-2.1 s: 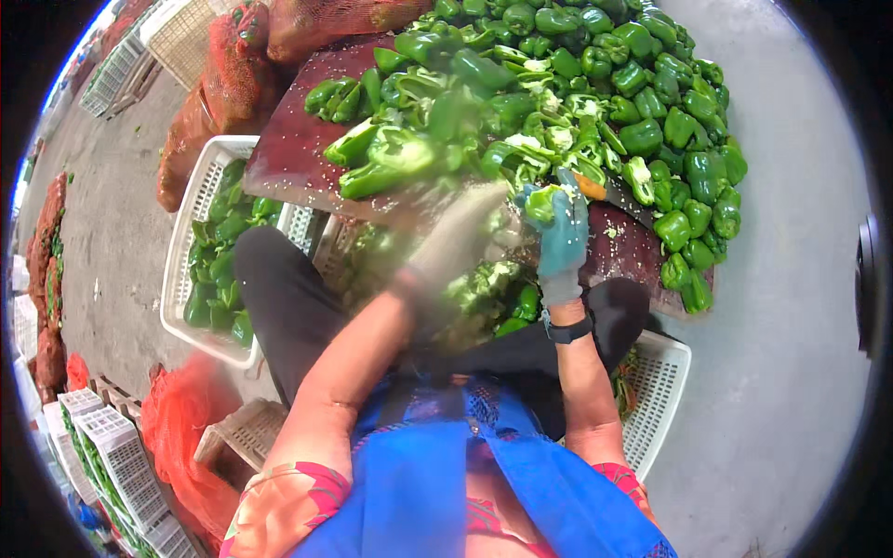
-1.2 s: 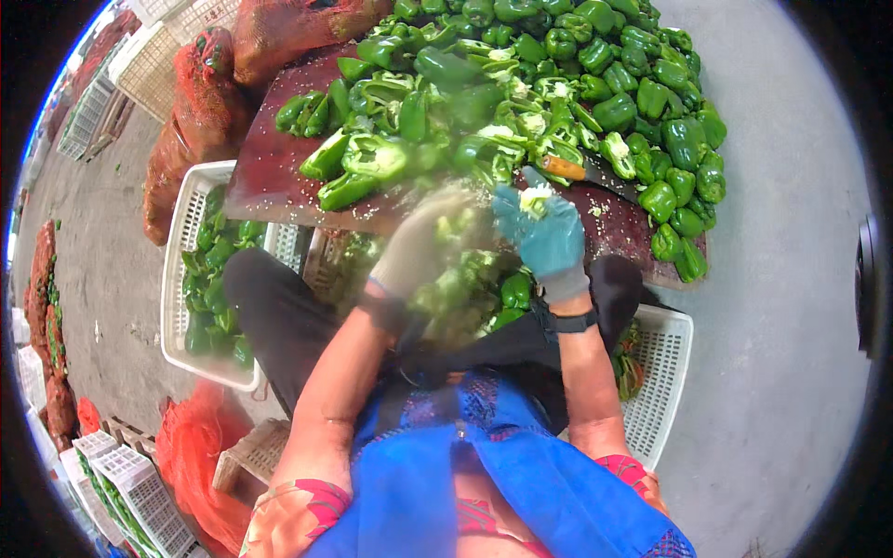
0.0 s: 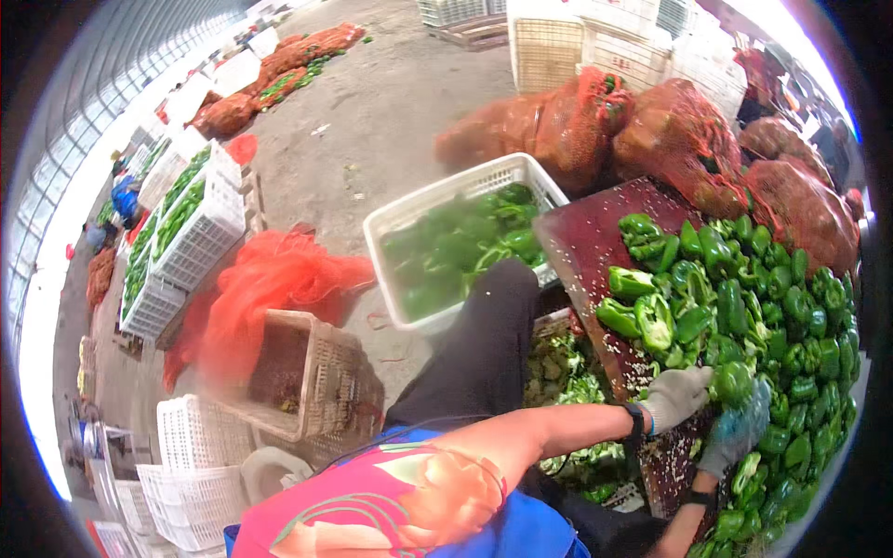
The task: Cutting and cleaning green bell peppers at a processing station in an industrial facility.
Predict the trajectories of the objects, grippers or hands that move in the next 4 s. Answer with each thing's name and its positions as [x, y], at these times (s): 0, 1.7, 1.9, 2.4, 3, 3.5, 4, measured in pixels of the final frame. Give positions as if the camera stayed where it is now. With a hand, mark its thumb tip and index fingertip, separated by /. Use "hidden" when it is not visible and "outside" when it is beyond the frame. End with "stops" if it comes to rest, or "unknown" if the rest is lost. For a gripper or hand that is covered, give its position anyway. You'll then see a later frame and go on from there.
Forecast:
green pepper piece: [731, 382] [568, 230] [429, 172] hidden hidden hidden hidden
bunch of cut green pepper halves: [653, 321] [653, 321] [653, 321] [653, 321] [657, 319] [662, 314] [683, 382]
left hand: [704, 390]/[701, 381] [526, 241]/[528, 249] [418, 196]/[418, 208] [440, 265]/[434, 258] [629, 320]/[623, 313] [665, 344]/[651, 321] [672, 406]/[669, 387]
right hand: [735, 401]/[753, 381] [732, 441]/[734, 423] [730, 434]/[729, 416] [728, 439]/[727, 428] [681, 380]/[684, 363] [691, 377]/[693, 361] [670, 400]/[699, 371]

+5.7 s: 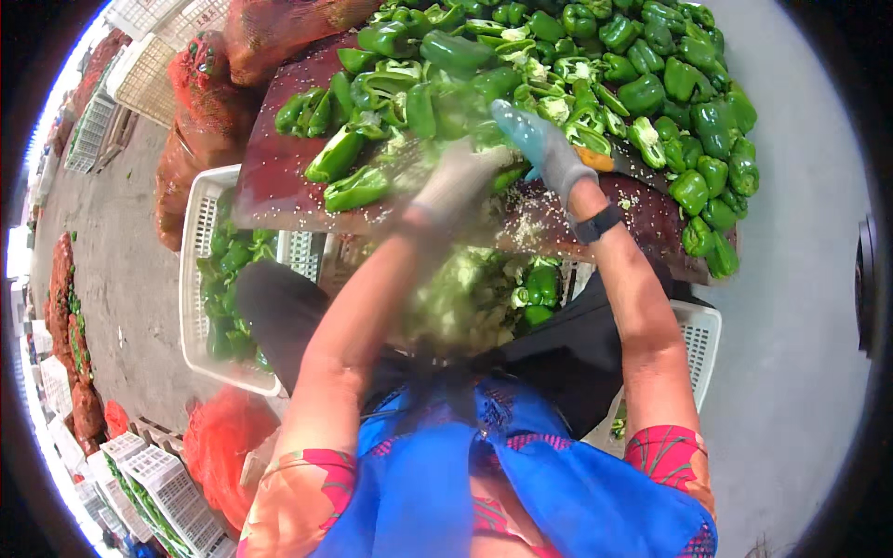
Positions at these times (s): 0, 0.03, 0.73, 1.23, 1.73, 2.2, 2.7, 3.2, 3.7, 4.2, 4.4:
bunch of cut green pepper halves: [502, 156] [504, 155] [509, 161] [508, 183] [522, 175] [577, 146] [604, 155] [585, 147] [605, 147] [614, 145] [618, 144]
left hand: [523, 160]/[524, 156] [524, 157]/[526, 153] [533, 186]/[515, 168] [500, 187]/[498, 174] [482, 195]/[491, 176] [516, 185]/[516, 170] [504, 202]/[507, 189] [517, 219]/[517, 205] [517, 132]/[516, 106] [598, 186]/[586, 172] [603, 190]/[604, 175]
right hand: [496, 136]/[501, 127] [500, 136]/[503, 125] [506, 162]/[519, 136] [511, 157]/[501, 138] [552, 164]/[537, 142] [613, 144]/[604, 125] [631, 149]/[630, 127] [617, 143]/[614, 124] [632, 138]/[630, 118] [610, 142]/[615, 118] [621, 141]/[617, 120]

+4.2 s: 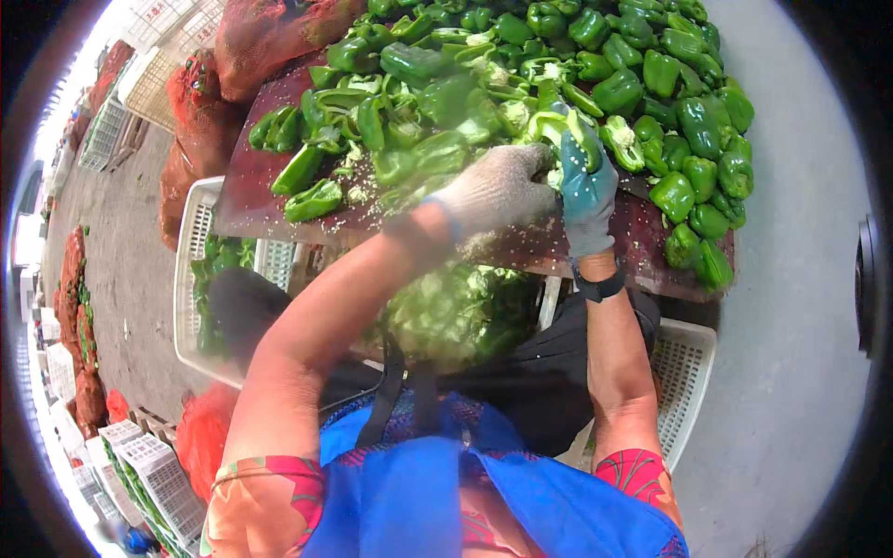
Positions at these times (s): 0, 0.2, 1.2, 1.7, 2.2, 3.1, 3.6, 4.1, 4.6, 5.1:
bunch of cut green pepper halves: [558, 142] [563, 141] [507, 121] [562, 111] [553, 123] [579, 157] [515, 151] [444, 150] [341, 122] [165, 267]
left hand: [548, 190]/[538, 176] [552, 194]/[558, 178] [506, 136]/[518, 108] [519, 136]/[499, 142] [475, 115]/[479, 127] [432, 264]/[449, 228] [471, 185]/[484, 170] [384, 217]/[374, 176] [296, 183]/[311, 172] [196, 282]/[178, 265]
right hand: [561, 141]/[567, 114] [574, 139]/[571, 117] [538, 123]/[511, 77] [583, 112]/[597, 67] [584, 112]/[603, 76] [597, 151]/[608, 115] [537, 162]/[543, 120] [460, 171]/[487, 126] [370, 120]/[399, 57] [198, 236]/[203, 187]

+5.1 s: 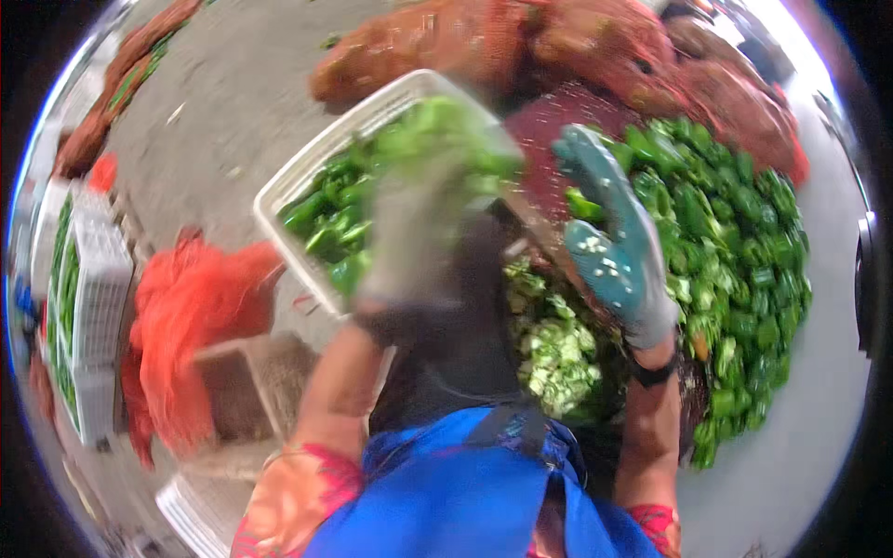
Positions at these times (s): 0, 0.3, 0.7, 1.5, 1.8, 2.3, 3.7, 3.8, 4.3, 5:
green pepper half: [583, 206] [583, 206] [607, 249] [656, 268] [694, 284] [669, 312] hidden hidden hidden hidden
long green pepper half: [596, 203] [596, 203] [596, 203] [596, 203] [596, 203] [596, 203] [596, 212] [595, 214] [603, 260] [633, 285]
left hand: [468, 203]/[466, 164] [355, 190]/[351, 175] [581, 228]/[570, 218] [644, 289]/[643, 286] [674, 306]/[673, 301] [666, 266]/[667, 272] [591, 212]/[587, 202] [584, 208]/[579, 199] [601, 244]/[589, 236] [606, 241]/[613, 226]
right hand: [602, 219]/[610, 171] [671, 283]/[660, 259] [619, 271]/[588, 269] [626, 290]/[639, 270] [668, 302]/[691, 286] [675, 337]/[685, 302] [609, 233]/[609, 224] [591, 234]/[600, 225] [610, 248]/[609, 232] [637, 290]/[646, 261]

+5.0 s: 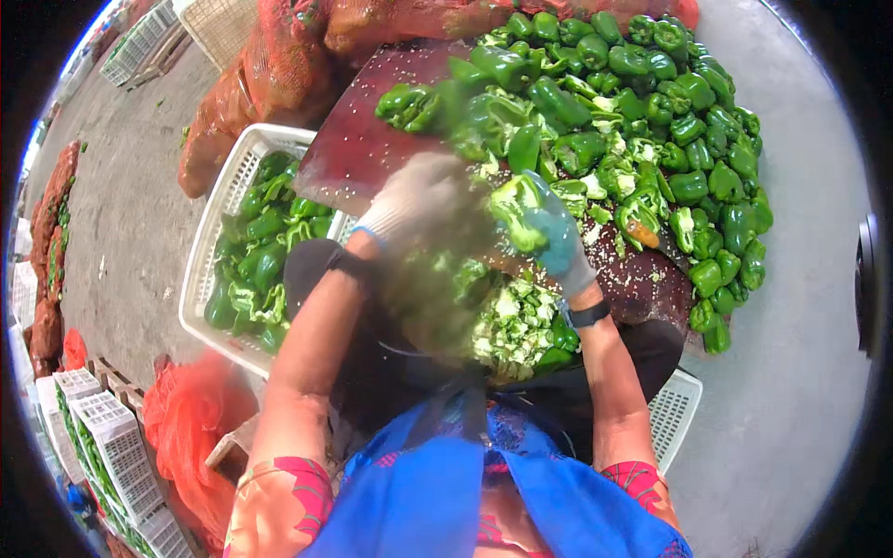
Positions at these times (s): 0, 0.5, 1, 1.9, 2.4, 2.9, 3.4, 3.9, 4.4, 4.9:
long green pepper half: [519, 213] [612, 177] [604, 230] [592, 245] [583, 246] [571, 172] hidden hidden hidden hidden
small green pepper piece: hidden hidden [524, 194] [524, 194] [524, 194] [524, 194] [524, 194] [524, 194] [523, 198] [571, 199]
left hand: [455, 190]/[460, 169] [541, 165]/[544, 139] [600, 234]/[584, 228] [599, 251]/[592, 264] [518, 333]/[535, 316] [569, 218]/[571, 178] [305, 233]/[342, 207] [508, 223]/[496, 222] [510, 224]/[499, 214] [556, 206]/[559, 197]
right hand: [525, 216]/[524, 180] [609, 204]/[632, 144] [610, 253]/[624, 200] [600, 276]/[597, 219] [609, 257]/[595, 221] [571, 208]/[554, 161] [508, 111]/[496, 74] [617, 236]/[601, 221] [588, 226]/[570, 212] [632, 196]/[605, 175]

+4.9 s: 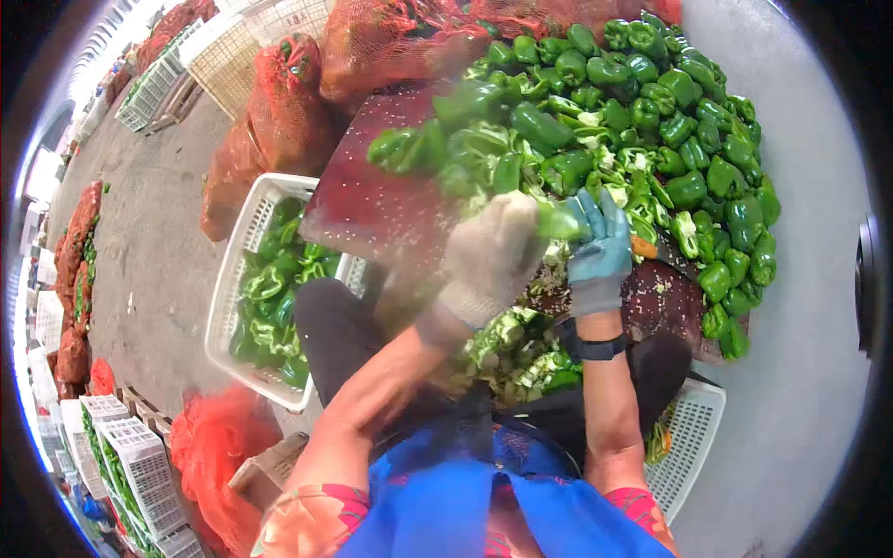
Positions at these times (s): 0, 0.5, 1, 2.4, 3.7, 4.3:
small green pepper piece: [555, 220] [279, 226] hidden hidden hidden hidden
green pepper half: [458, 179] [458, 179] [458, 147] [493, 231] [497, 237] [502, 225]
left hand: [538, 229]/[539, 220] [276, 216]/[265, 203] [445, 194]/[451, 179] [481, 307]/[490, 299] [497, 304]/[498, 305] [510, 255]/[508, 268]
right hand: [625, 210]/[598, 191] [583, 222]/[563, 210] [533, 238]/[515, 229] [502, 221]/[487, 214] [509, 244]/[502, 227] [498, 256]/[509, 228]

